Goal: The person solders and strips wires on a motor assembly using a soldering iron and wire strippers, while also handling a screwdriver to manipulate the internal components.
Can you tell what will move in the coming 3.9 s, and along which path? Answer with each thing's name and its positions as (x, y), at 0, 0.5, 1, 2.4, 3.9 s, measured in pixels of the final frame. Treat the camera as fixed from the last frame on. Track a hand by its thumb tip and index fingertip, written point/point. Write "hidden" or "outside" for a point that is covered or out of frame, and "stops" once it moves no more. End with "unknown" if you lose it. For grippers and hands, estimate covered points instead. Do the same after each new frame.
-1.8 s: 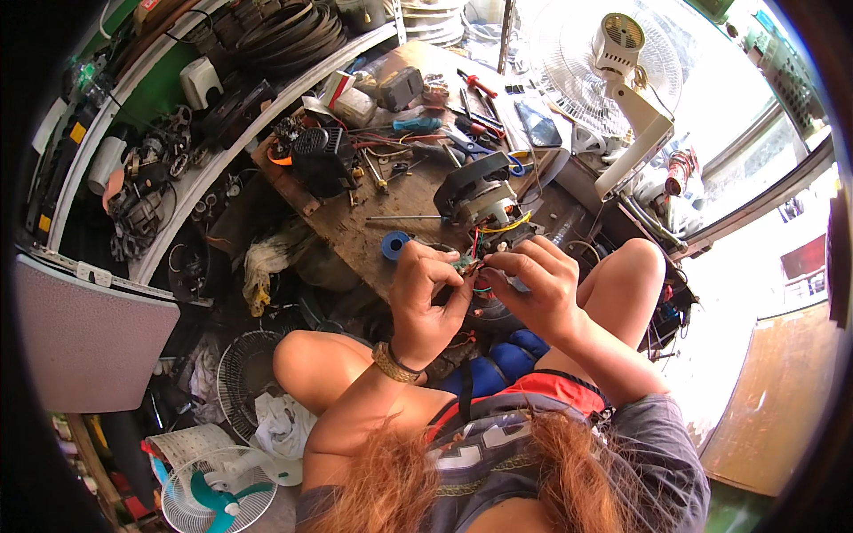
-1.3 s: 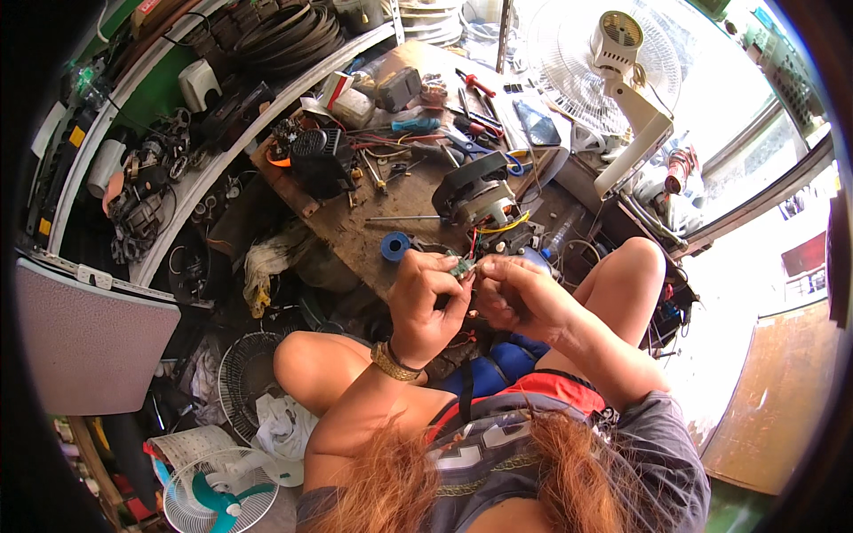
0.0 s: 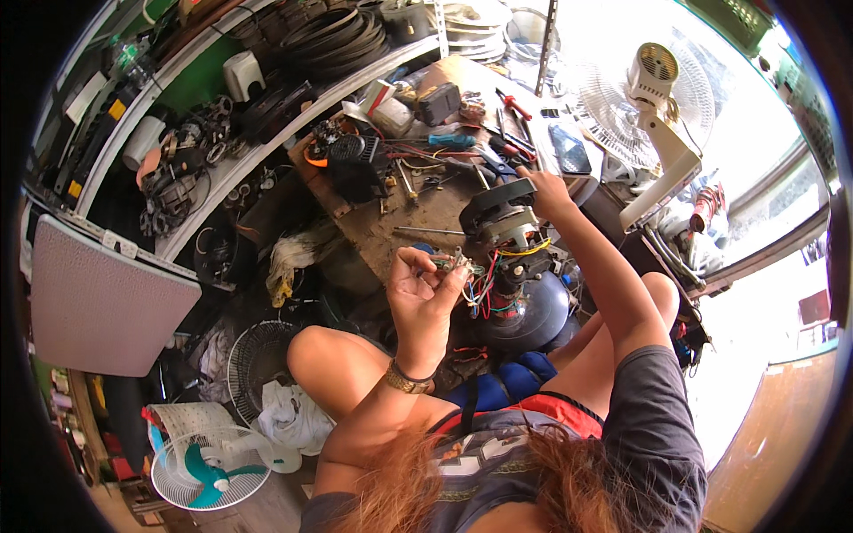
small switch board with coloured wires: (453, 263) (448, 263) (466, 266) (465, 263) (480, 263)
blue-handled scissors: (501, 165) (570, 159) (517, 281) (576, 206) (561, 283)
left hand: (460, 270)/(431, 266) (461, 270)/(431, 267) (470, 275)/(439, 272) (463, 272)/(436, 260) (484, 272)/(454, 266)
right hand: (527, 197)/(527, 181) (569, 191)/(568, 165) (523, 325)/(545, 276) (573, 229)/(585, 197) (550, 304)/(572, 271)

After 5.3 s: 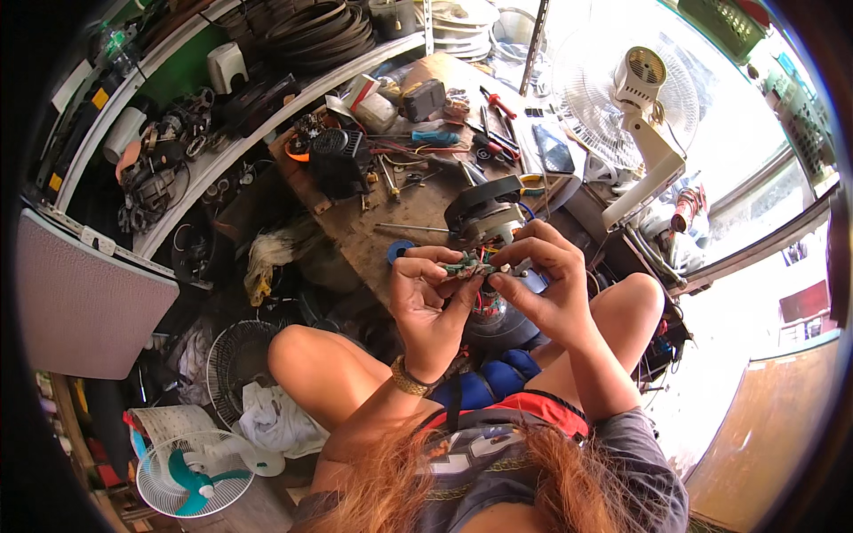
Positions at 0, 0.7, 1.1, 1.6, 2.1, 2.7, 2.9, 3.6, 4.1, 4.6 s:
small switch board with coloured wires: (469, 268) (474, 264) (476, 265) (471, 269) (387, 270) (389, 262) (389, 258) (450, 273) (479, 273) (480, 262)
left hand: (476, 280)/(440, 269) (480, 278)/(445, 261) (479, 276)/(450, 260) (476, 281)/(452, 260) (398, 274)/(380, 260) (400, 264)/(385, 255) (400, 259)/(385, 250) (445, 281)/(427, 260) (486, 281)/(470, 261) (490, 270)/(470, 252)
right hand: (496, 278)/(499, 261) (493, 268)/(495, 263) (496, 266)/(502, 267) (514, 248)/(514, 242) (459, 334)/(450, 310) (435, 323)/(428, 304) (433, 320)/(426, 303) (538, 283)/(531, 276) (513, 309)/(507, 294) (489, 304)/(492, 305)

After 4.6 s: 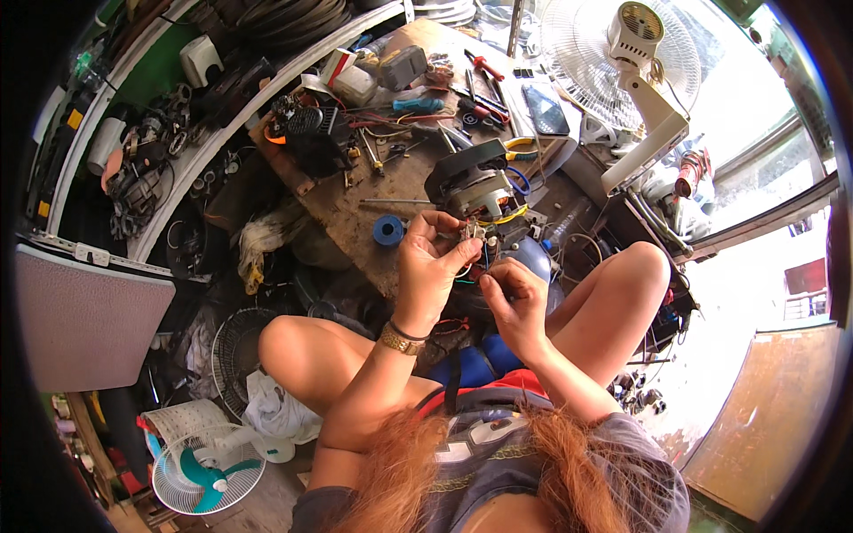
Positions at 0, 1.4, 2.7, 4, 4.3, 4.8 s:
small switch board with coloured wires: (472, 233) (478, 242) (500, 283) (500, 283) (500, 283) (512, 268)
red-handled soldering iron: (482, 65) (482, 65) (494, 57) (635, 108) (609, 200) (592, 249)
left hand: (478, 244)/(456, 225) (468, 245)/(462, 228) (407, 250)/(404, 241) (455, 218)/(449, 218) (438, 248)/(433, 247) (454, 238)/(452, 235)
right hand: (480, 280)/(483, 280) (526, 267)/(516, 269) (507, 62)/(510, 59) (642, 129)/(638, 113) (583, 227)/(586, 227) (525, 278)/(556, 259)

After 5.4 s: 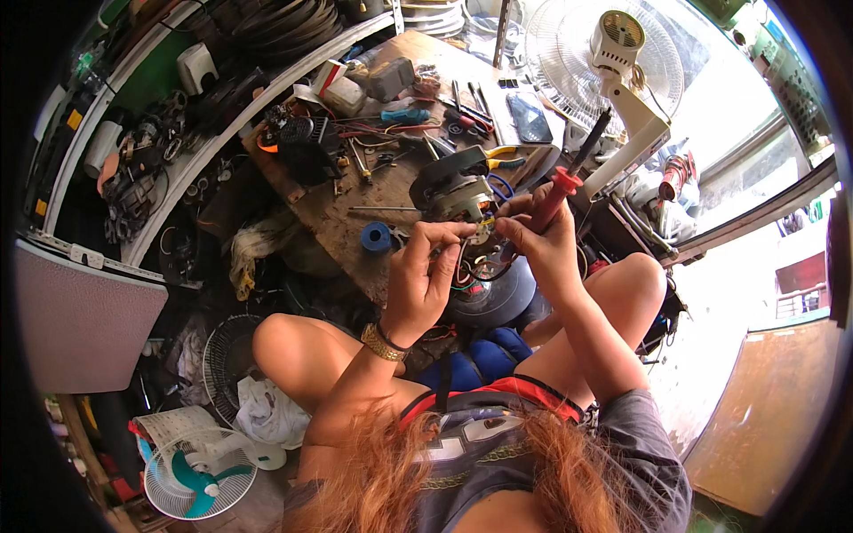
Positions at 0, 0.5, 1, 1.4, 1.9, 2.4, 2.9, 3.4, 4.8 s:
red-handled soldering iron: (564, 184) (568, 199) (579, 189) (590, 126) (541, 141) (527, 143) (526, 145) (524, 146) (527, 163)
left hand: (453, 241)/(452, 239) (457, 245)/(454, 244) (466, 240)/(460, 239) (450, 214)/(443, 214) (458, 225)/(456, 221) stops
right hand: (500, 220)/(530, 201) (502, 233)/(531, 224) (524, 223)/(543, 211) (601, 151)/(593, 134) (578, 187)/(565, 168) (570, 191)/(557, 173) (571, 193)/(556, 172) (571, 193)/(555, 173) (567, 209)/(562, 186)

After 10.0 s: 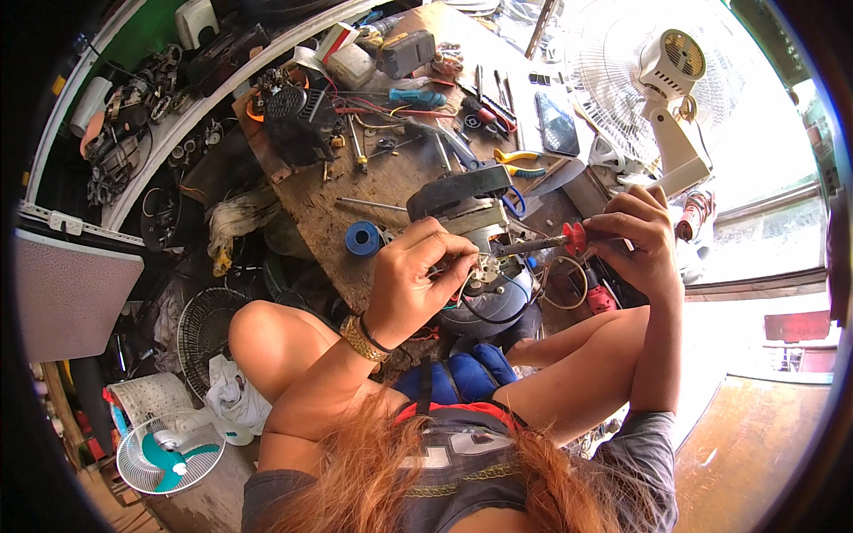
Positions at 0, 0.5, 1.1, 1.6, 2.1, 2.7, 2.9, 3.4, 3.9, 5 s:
red-handled soldering iron: (573, 239) (573, 238) (576, 237) (578, 233) (575, 235) (593, 203) (604, 196) (613, 200) (590, 233) (576, 241)
left hand: (469, 255)/(469, 251) (467, 256)/(456, 242) (479, 262)/(444, 229) (479, 259)/(433, 225) (479, 260)/(432, 224) (491, 287)/(450, 247) (487, 280)/(461, 260) (486, 280)/(462, 259) (462, 287)/(454, 284) (511, 306)/(526, 285)
right hand: (588, 253)/(590, 226) (587, 252)/(590, 226) (591, 251)/(593, 226) (594, 248)/(595, 222) (595, 247)/(594, 222) (613, 218)/(614, 197) (617, 213)/(618, 192) (625, 216)/(625, 197) (606, 246)/(605, 223) (594, 251)/(592, 227)

